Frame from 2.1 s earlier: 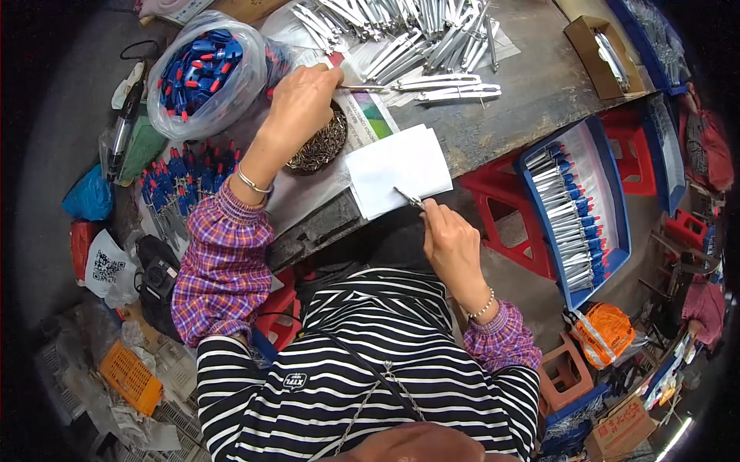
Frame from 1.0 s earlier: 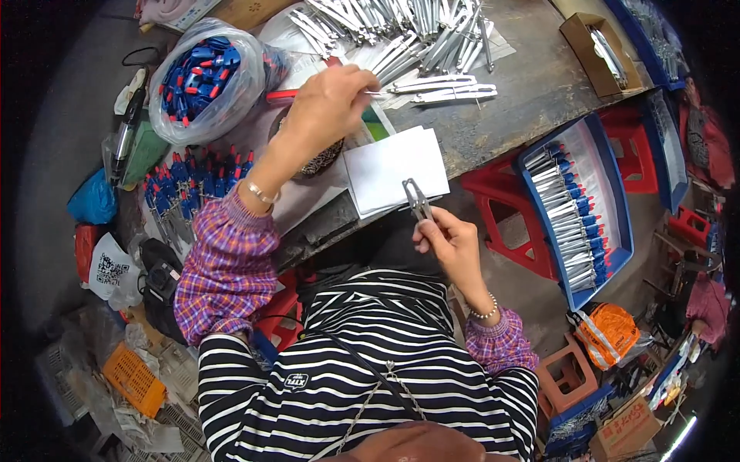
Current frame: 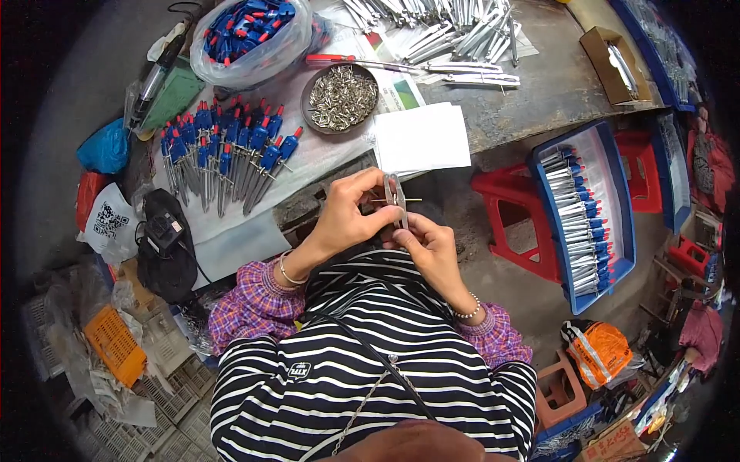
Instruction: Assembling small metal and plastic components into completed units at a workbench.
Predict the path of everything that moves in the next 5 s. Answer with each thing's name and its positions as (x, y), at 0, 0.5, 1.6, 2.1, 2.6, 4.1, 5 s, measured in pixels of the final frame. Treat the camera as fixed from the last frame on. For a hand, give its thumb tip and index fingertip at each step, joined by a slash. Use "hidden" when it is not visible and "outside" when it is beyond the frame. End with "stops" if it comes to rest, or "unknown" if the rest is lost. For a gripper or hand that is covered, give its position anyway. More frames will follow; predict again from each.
silver metal compass leg: (401, 203) (398, 202) (383, 218) (381, 221) (387, 224) (429, 150) (431, 154)
silver metal compass leg: (392, 204) (388, 204) (374, 218) (372, 222) (379, 224) (355, 200) (369, 206)
thin threaded rod with thumbwheel: (397, 200) (393, 198) (379, 213) (377, 213) (384, 215) (355, 187) (370, 196)
left hand: (392, 211)/(392, 195) (394, 199)/(388, 197) (380, 225)/(373, 217) (369, 223)/(370, 206) (375, 222)/(375, 212) (352, 191)/(351, 173) (369, 202)/(370, 187)
right hand: (398, 232)/(389, 220) (393, 232)/(384, 221) (380, 248)/(372, 238) (380, 223)/(383, 204) (387, 222)/(389, 209) (423, 155)/(423, 141) (376, 205)/(378, 195)

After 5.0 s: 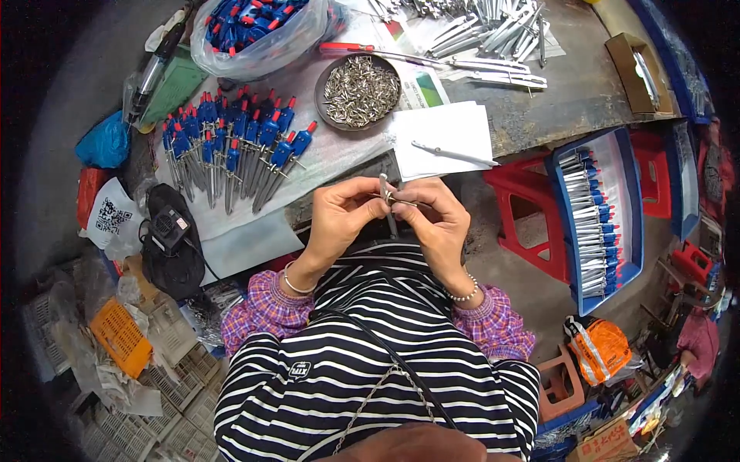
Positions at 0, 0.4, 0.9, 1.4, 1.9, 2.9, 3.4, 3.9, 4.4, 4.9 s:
silver metal compass leg: (453, 155) (453, 155) (453, 155) (453, 155) (453, 155) (453, 155) (453, 155) (453, 155) (457, 151) (449, 185)
silver metal compass leg: (388, 208) (400, 202) (380, 197) (384, 201) (386, 208) (387, 216) (389, 210) (380, 202) (374, 193) (387, 168)
thin threaded rod with thumbwheel: (390, 198) (403, 201) (427, 208) (429, 203) (408, 211) (401, 222) (398, 212) (401, 204) (392, 193) (405, 172)
left hand: (389, 205)/(390, 188) (393, 205)/(396, 192) (379, 194)/(383, 180) (386, 201)/(391, 190) (387, 207)/(389, 197) (382, 214)/(387, 202) (381, 213)/(387, 203) (381, 198)/(386, 184) (375, 191)/(377, 174) (389, 176)/(388, 161)
right hand: (396, 208)/(399, 197) (406, 208)/(416, 205) (436, 196)/(419, 198) (418, 212)/(421, 195) (401, 228)/(403, 208) (407, 237)/(403, 213) (409, 230)/(404, 208) (414, 202)/(419, 182) (446, 155)/(447, 143) (456, 175)/(431, 175)

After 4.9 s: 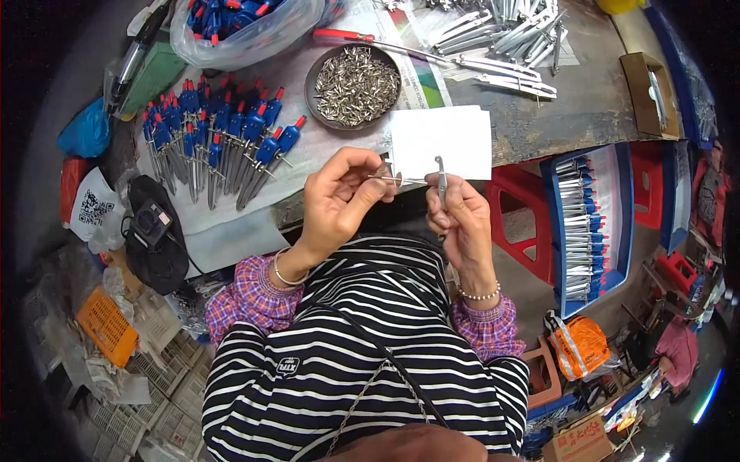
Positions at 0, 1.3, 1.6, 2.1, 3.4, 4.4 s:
silver metal compass leg: (443, 193) (419, 209) (417, 209) (410, 209) (498, 168) (495, 164)
silver metal compass leg: (379, 173) (384, 191) (387, 193) (387, 187) (382, 186) (389, 177)
thin threaded rod with thumbwheel: (398, 179) (412, 190) (412, 192) (408, 196) (396, 191) (405, 184)
left hand: (381, 183)/(381, 165) (401, 197)/(406, 179) (398, 195)/(404, 180) (394, 192)/(400, 179) (392, 203)/(393, 179) (393, 192)/(402, 174)
right hand: (451, 184)/(425, 180) (430, 196)/(412, 193) (428, 197)/(412, 195) (420, 199)/(405, 194) (497, 168)/(496, 152) (496, 165)/(495, 149)

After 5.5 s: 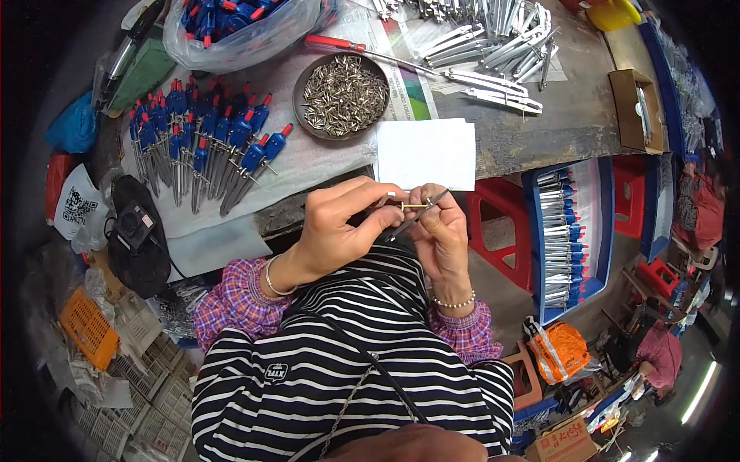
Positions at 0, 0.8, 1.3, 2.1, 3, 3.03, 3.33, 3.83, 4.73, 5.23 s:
silver metal compass leg: (419, 215) (414, 209) (414, 206) (411, 210) (408, 209) (408, 209) (403, 213) stops
thin threaded rod with thumbwheel: (404, 206) (401, 203) (405, 202) (399, 201) (398, 195) (398, 195) (392, 201) stops
left hand: (390, 210)/(397, 193) (392, 210)/(399, 195) (388, 214)/(393, 194) (380, 212)/(383, 196) (378, 201)/(383, 185) (378, 201)/(383, 184) (391, 208)/(389, 205) (390, 214)/(389, 199) (390, 207)/(389, 199) (388, 216)/(387, 205)
right hand: (429, 209)/(423, 198) (416, 207)/(419, 194) (417, 202)/(415, 187) (401, 216)/(393, 206) (379, 232)/(374, 216) (378, 233)/(374, 216) (375, 236)/(371, 224) stops

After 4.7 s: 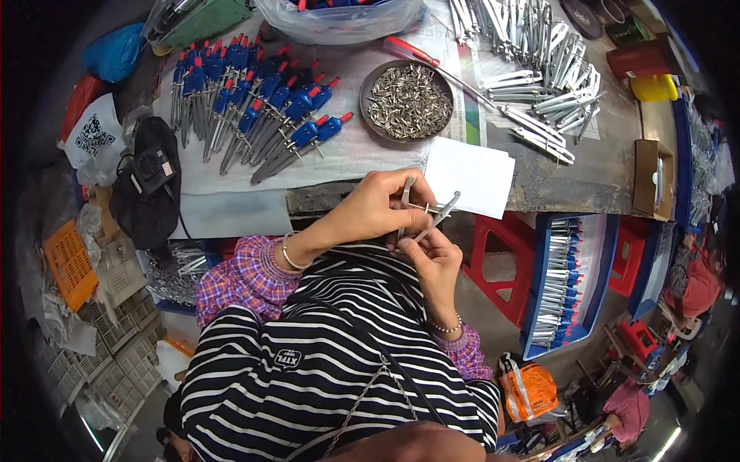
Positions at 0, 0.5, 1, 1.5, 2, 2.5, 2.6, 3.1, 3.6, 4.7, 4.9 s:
silver metal compass leg: (434, 223) (433, 225) (432, 224) (432, 224) (445, 225) (452, 233) (450, 234) (489, 185) (477, 187) stops
silver metal compass leg: (404, 210) (402, 212) (399, 212) (401, 211) (405, 219) (409, 220) (410, 220) (384, 215) (383, 219) (393, 237) (397, 234)
thin threaded rod with thumbwheel: (427, 209) (427, 209) (422, 212) (424, 210) (428, 217) (433, 229) (434, 229) (404, 212) (403, 216) (415, 234) (418, 230)
left hand: (427, 217)/(427, 208) (422, 224)/(422, 214) (426, 216)/(422, 211) (418, 222)/(424, 208) (424, 224)/(431, 210) (423, 231)/(432, 222) (425, 231)/(434, 222) (400, 217)/(407, 205) (399, 222)/(406, 211) (412, 240)/(417, 229) (417, 238)/(423, 226)

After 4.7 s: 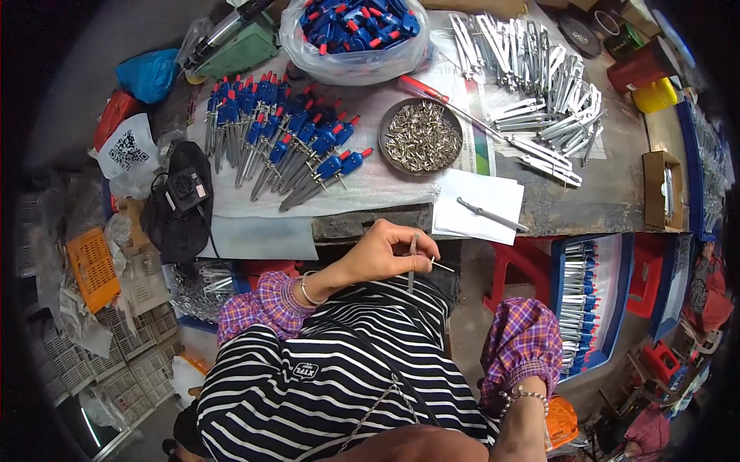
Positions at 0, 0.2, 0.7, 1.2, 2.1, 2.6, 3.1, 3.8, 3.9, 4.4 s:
silver metal compass leg: (412, 263) (415, 260) (414, 249) (413, 268) (418, 262) (395, 248) (415, 275) (409, 281) stops
thin threaded rod with thumbwheel: (432, 261) (435, 256) (434, 247) (433, 267) (448, 266) (445, 274) (443, 280) (426, 288) (423, 288) (415, 288)
left hand: (429, 267)/(434, 257) (434, 264)/(440, 253) (431, 253)/(437, 241) (428, 273)/(437, 259) (422, 265)/(428, 256) (394, 248)/(399, 239) (416, 272)/(423, 267) (407, 277)/(412, 269) stops
right hand: (532, 301)/(536, 285) (556, 309)/(561, 290) (538, 329)/(546, 316) (438, 274)/(442, 268) (459, 270)/(459, 269) (530, 307)/(528, 305) (437, 282)/(441, 274) (417, 300)/(423, 288) (413, 302)/(418, 291) (414, 300)/(417, 290)

